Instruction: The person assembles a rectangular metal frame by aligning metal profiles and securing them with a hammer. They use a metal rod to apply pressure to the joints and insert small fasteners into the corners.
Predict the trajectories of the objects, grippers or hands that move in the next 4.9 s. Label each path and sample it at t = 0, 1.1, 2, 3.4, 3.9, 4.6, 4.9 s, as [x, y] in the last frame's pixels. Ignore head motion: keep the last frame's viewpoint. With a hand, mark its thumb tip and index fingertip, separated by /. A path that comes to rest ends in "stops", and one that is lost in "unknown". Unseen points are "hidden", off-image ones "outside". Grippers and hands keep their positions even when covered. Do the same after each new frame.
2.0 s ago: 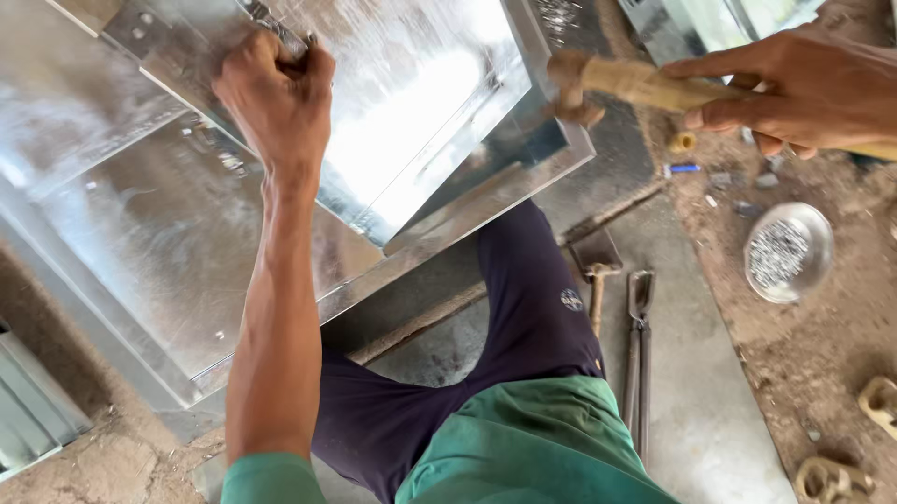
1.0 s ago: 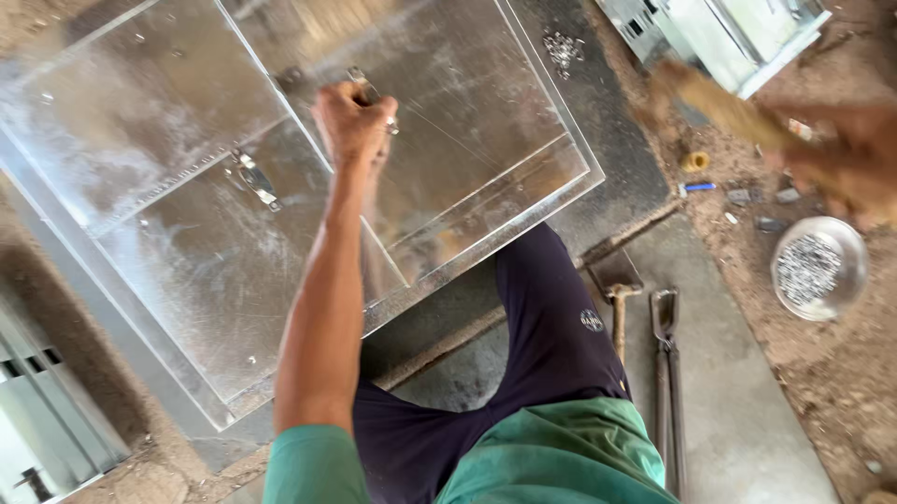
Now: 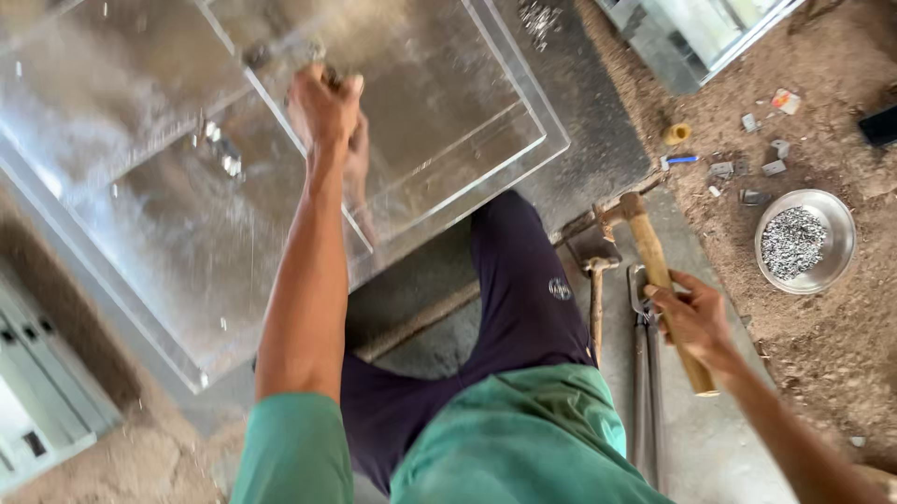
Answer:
large hammer with thick wooden handle: [659, 280] [631, 315] [218, 300] [113, 184] [247, 252] [395, 336] [325, 341]
large sheet-metal door panel with handle: [385, 70] [403, 92] [378, 74] stops
left hand: [360, 80]/[340, 85] [334, 81]/[317, 88] unknown
right hand: [652, 294]/[659, 278] [616, 337]/[632, 294] [220, 316]/[221, 311] [81, 183]/[82, 136] [245, 269]/[233, 214] [401, 361]/[390, 303] [327, 367]/[320, 305]

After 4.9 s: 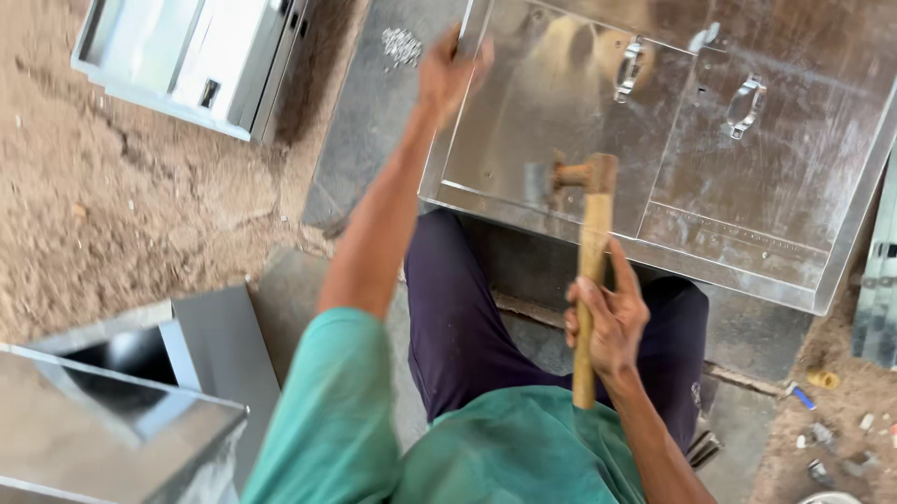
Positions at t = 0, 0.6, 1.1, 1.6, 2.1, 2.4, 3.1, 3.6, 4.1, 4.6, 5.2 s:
large hammer with thick wooden handle: [591, 266] [527, 255] [764, 377] [801, 431] [769, 353] [763, 361] [754, 375] [794, 409] [771, 418] stops
large sheet-metal door panel with handle: [792, 126] [792, 126] [792, 126] [792, 126] [792, 126] [792, 126] [792, 126] [792, 126] [681, 140] [679, 127] [696, 123]
left hand: [476, 52]/[455, 39] [495, 59]/[462, 27] [681, 143]/[674, 85] [745, 181]/[722, 166] [670, 282]/[708, 234] [660, 275]/[676, 235] [670, 277]/[667, 240] [752, 299]/[739, 266] [749, 272]/[739, 211] [689, 224]/[661, 216] [717, 210]/[699, 211]
right hand: [578, 285]/[611, 239] [526, 266]/[551, 232] [736, 386]/[789, 369] [776, 436]/[823, 426] [751, 353]/[790, 325] [749, 353]/[774, 323] [735, 373]/[738, 367] [797, 370]/[817, 360] [683, 212]/[694, 228] [682, 192]/[674, 209] [730, 160]/[720, 181]

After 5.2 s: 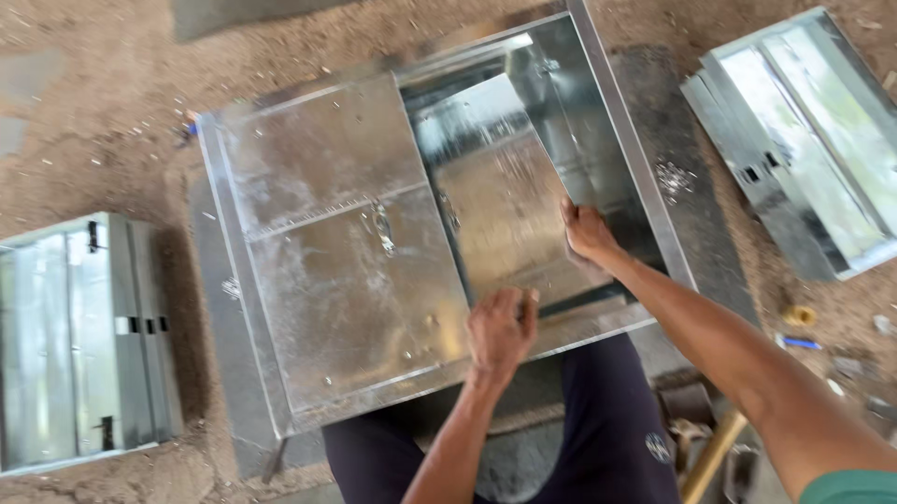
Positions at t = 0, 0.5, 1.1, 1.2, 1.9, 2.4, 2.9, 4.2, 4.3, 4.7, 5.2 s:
large hammer with thick wooden handle: [715, 452] [715, 452] [715, 452] [715, 452] [715, 452] [715, 452] [715, 452] [715, 452] [715, 452] [715, 452] outside
large sheet-metal door panel with handle: [505, 196] [527, 197] [569, 205] [567, 205] [597, 209] [642, 294] [558, 178] [565, 214] [572, 222] [543, 255] [543, 255]
left hand: [531, 294]/[521, 302] [504, 290]/[473, 265] [540, 318]/[524, 270] [535, 312]/[536, 272] [539, 279]/[509, 265] [522, 360]/[510, 326] [464, 260]/[437, 245] [504, 193]/[486, 199] [504, 198]/[485, 202] [485, 333]/[471, 330] [475, 338]/[469, 344]
right hand: [562, 198]/[573, 211] [582, 174]/[601, 195] [596, 153]/[621, 188] [601, 153]/[625, 191] [647, 140]/[656, 158] [774, 233]/[760, 208] [626, 201]/[638, 184] [651, 236]/[661, 221] [663, 240]/[673, 230] [676, 455]/[733, 463] [731, 468]/[727, 475]

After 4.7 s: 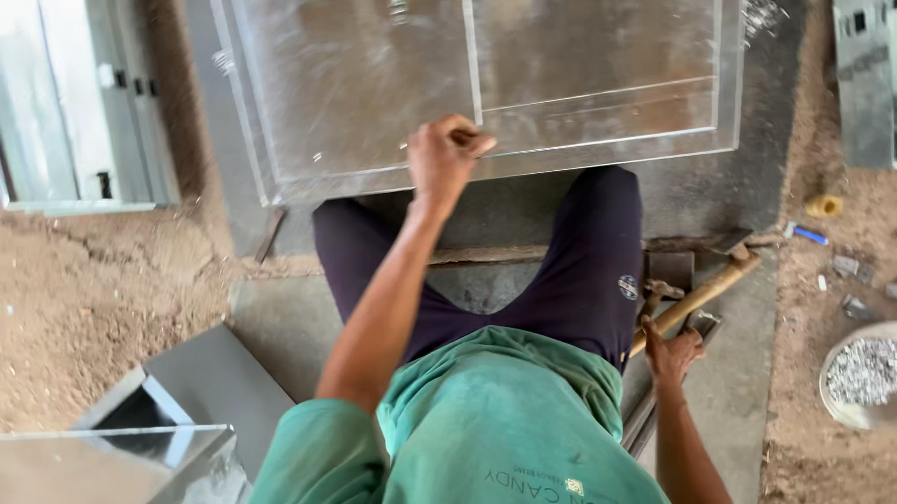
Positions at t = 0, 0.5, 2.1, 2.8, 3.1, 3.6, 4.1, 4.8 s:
large hammer with thick wooden handle: [694, 300] [680, 349] [860, 55] [800, 45] outside [835, 267] [715, 337] [704, 335]
large sheet-metal door panel with handle: [596, 42] [596, 42] hidden outside outside outside outside [632, 32]
left hand: [491, 134]/[477, 129] [480, 143]/[473, 149] unknown
right hand: [646, 312]/[696, 328] [694, 326]/[688, 333] [864, 119]/[863, 84] [819, 95]/[805, 56] [812, 124]/[817, 77] [796, 288]/[826, 261] [689, 356]/[715, 345] [665, 357]/[700, 346]

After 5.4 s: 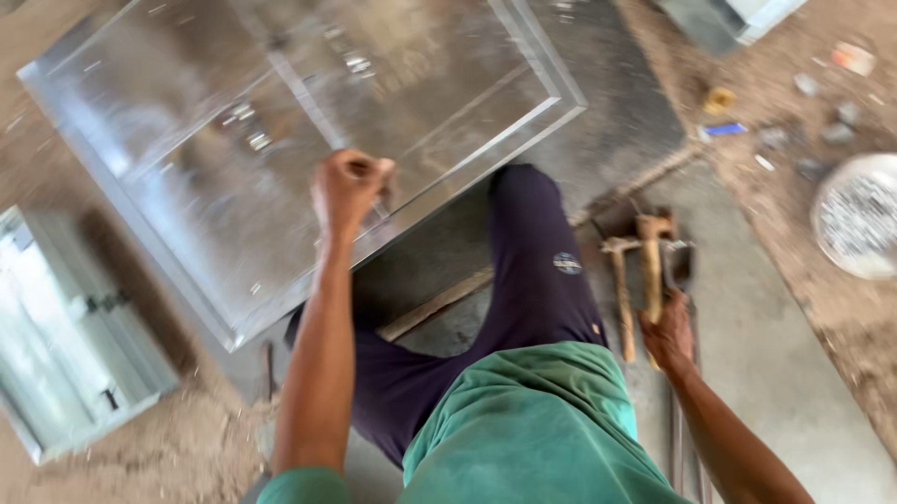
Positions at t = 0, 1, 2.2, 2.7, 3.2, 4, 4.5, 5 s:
large hammer with thick wooden handle: [653, 284] [618, 228] [647, 279] [651, 289] [650, 291] [657, 288] stops
small hammer with thin wooden handle: [622, 298] [622, 298] [622, 298] [622, 298] [622, 298] [622, 298] [662, 273] outside
large sheet-metal door panel with handle: [406, 56] [393, 90] [364, 66] [396, 26] [385, 19] [397, 44] [398, 30] [398, 30]
left hand: [389, 168]/[381, 171] [327, 66]/[312, 69] [324, 69]/[304, 97] [361, 29]/[342, 61] [366, 37]/[346, 60] [368, 48]/[348, 62] [359, 134]/[340, 138] [500, 115]/[457, 57]
right hand: [647, 314]/[673, 291] [599, 267]/[625, 218] [634, 289]/[652, 250] [642, 299]/[660, 268] [643, 302]/[663, 279] [616, 302]/[636, 290] [647, 293]/[647, 285] outside

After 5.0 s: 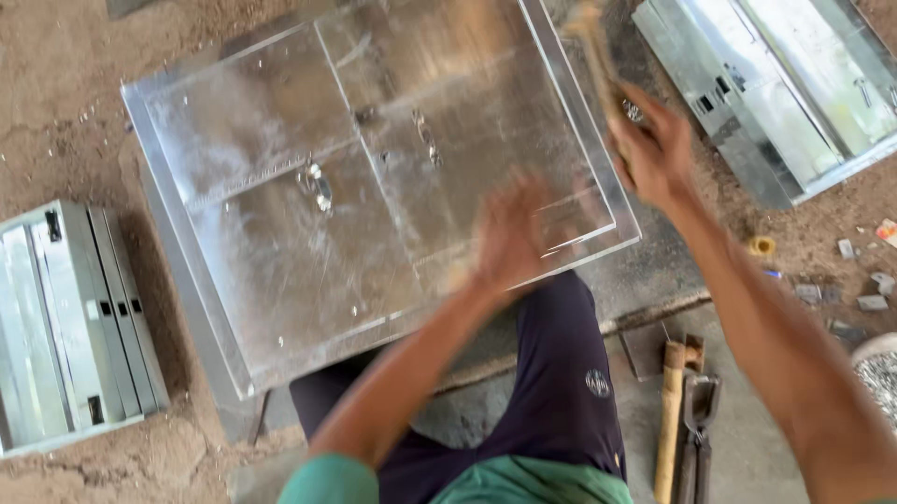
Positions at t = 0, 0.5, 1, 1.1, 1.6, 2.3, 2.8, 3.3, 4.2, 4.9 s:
small hammer with thin wooden handle: [608, 95] outside [594, 60] [597, 89] [692, 230] [650, 355] [652, 363] [645, 362] hidden hidden
left hand: [564, 234]/[534, 173] [561, 282]/[552, 226] [431, 219]/[394, 186] [405, 214]/[341, 184] [403, 227]/[306, 191] [425, 383]/[411, 358] [248, 364]/[210, 359] [252, 375]/[243, 369] [426, 299]/[394, 261] [423, 297]/[402, 267]
right hand: [619, 113]/[619, 83] outside [574, 109]/[606, 100] [579, 122]/[605, 118] [686, 247]/[689, 263] [627, 356]/[632, 343] [627, 375]/[657, 368] [611, 401]/[619, 393] [417, 175]/[441, 154] [413, 173]/[439, 153]

